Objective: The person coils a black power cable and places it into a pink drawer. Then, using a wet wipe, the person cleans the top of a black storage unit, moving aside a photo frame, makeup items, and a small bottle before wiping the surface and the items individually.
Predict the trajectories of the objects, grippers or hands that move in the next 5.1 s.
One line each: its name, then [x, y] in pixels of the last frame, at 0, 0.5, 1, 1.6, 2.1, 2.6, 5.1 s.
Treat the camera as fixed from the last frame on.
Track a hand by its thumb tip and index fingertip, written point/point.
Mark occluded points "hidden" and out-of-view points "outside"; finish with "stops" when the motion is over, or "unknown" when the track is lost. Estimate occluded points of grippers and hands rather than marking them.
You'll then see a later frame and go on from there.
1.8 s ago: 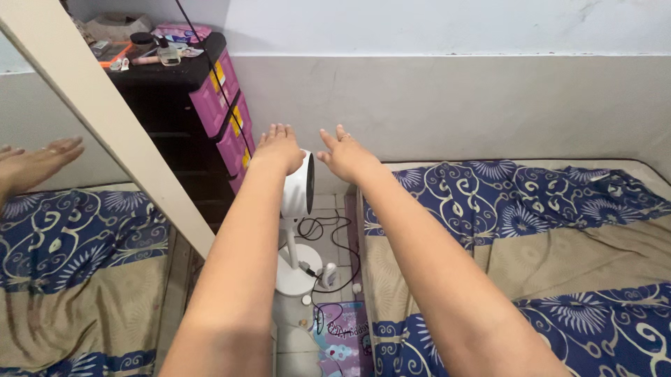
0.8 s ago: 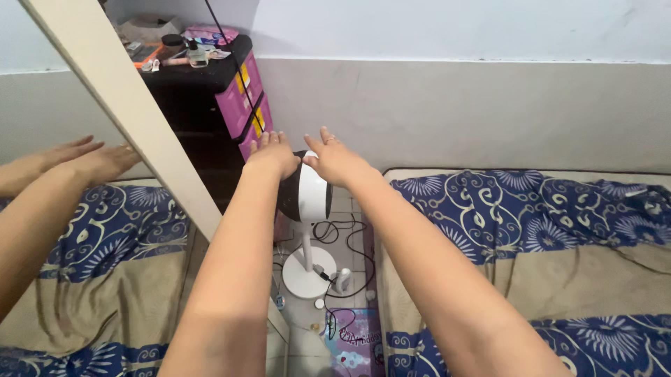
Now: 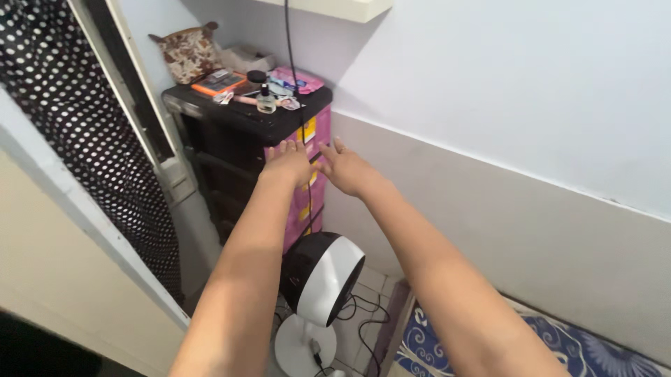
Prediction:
black polka-dot curtain: [89, 136] [89, 136] [89, 136] [89, 136] [23, 68] [24, 27] [89, 60]
left hand: [316, 166]/[297, 141] [293, 145]/[276, 121] [250, 167]/[228, 146] [194, 143]/[174, 124] outside [44, 49]/[42, 57] [117, 74]/[101, 58]
right hand: [317, 167]/[321, 142] [313, 141]/[314, 121] [266, 165]/[263, 146] [204, 138]/[200, 121] [106, 104]/[106, 89] [83, 78]/[77, 61] [142, 111]/[130, 94]

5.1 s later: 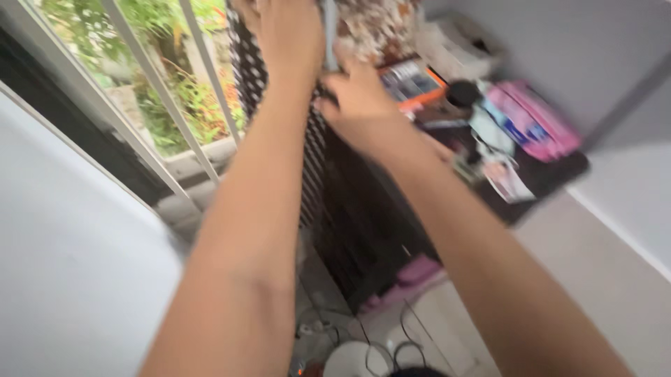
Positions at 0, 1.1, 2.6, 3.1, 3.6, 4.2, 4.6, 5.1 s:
black polka-dot curtain: [257, 73] [348, 297] stops
black and white pedestal fan: [388, 367] outside outside outside outside outside outside outside
left hand: [312, 33]/[299, 3] outside/[424, 374] outside outside outside outside outside outside
right hand: [322, 113]/[316, 79] outside outside outside outside outside outside outside

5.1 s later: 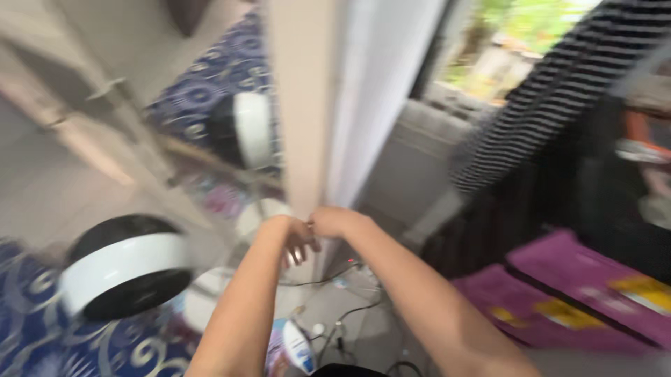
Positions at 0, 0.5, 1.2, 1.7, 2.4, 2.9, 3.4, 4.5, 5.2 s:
long black power cable: outside outside outside outside outside [581, 197] [622, 182] outside hidden
pink drawer with yellow latch: [608, 288] [608, 288] [608, 288] [608, 288] [607, 276] [616, 314] outside stops
left hand: [320, 252]/[305, 259] [604, 176]/[604, 166] outside outside outside [585, 227]/[583, 228] [595, 204]/[583, 194] outside outside
right hand: [315, 235]/[316, 231] [635, 193]/[639, 171] outside outside [600, 282]/[600, 281] [613, 325]/[617, 309] outside outside unknown

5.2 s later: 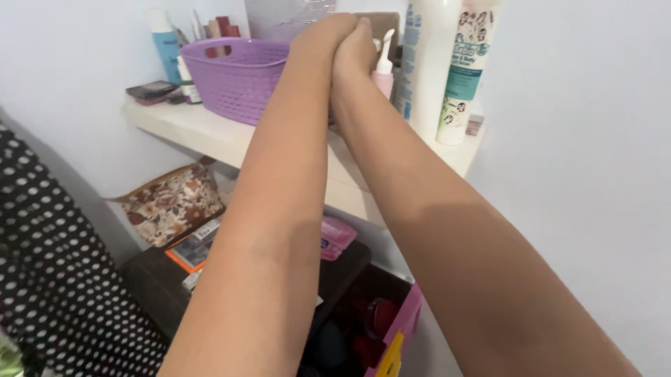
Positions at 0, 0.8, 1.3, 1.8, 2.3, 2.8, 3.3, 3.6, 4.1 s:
right hand: [365, 18]/[330, 31] [328, 27]/[311, 37] [114, 296]/[85, 317] outside outside outside outside outside outside

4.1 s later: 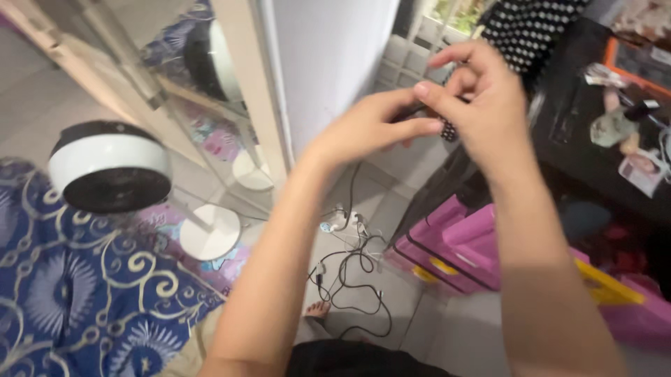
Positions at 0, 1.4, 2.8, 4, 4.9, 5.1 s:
long black power cable: [417, 105] [360, 152] [360, 204] [350, 191] [351, 185] [337, 166]
left hand: [423, 122]/[424, 108] [378, 158]/[370, 165] [388, 195]/[382, 183] [376, 205]/[346, 146] [369, 164]/[375, 168] [314, 90]/[321, 106]
right hand: [434, 83]/[442, 65] [384, 140]/[380, 137] [350, 175]/[352, 129] [344, 189]/[344, 189] [400, 118]/[365, 119] [350, 195]/[334, 227]

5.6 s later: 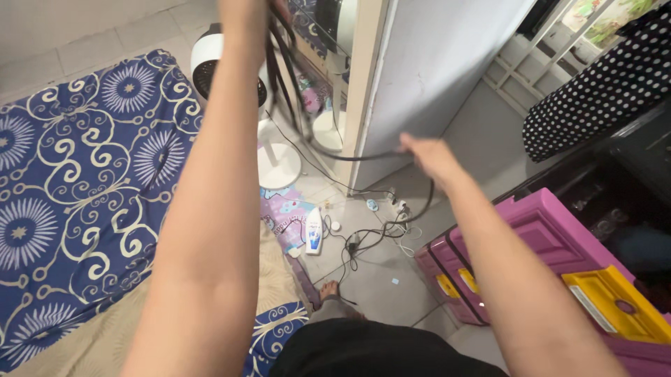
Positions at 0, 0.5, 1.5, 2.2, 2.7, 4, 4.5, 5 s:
long black power cable: [288, 89] [390, 110] [323, 55] [295, 99] [332, 112] [373, 111] [282, 121] [346, 146]
left hand: outside/[285, 2] [422, 88]/[419, 71] outside/[273, 14] [309, 24]/[300, 30] [358, 117]/[337, 106] [379, 19]/[373, 39] [296, 62]/[293, 61] [369, 167]/[364, 135]
right hand: [402, 139]/[399, 151] outside [404, 155]/[393, 178] [382, 122]/[377, 129] [404, 120]/[402, 112] [371, 224]/[353, 202] [354, 183]/[353, 187] [357, 98]/[354, 88]

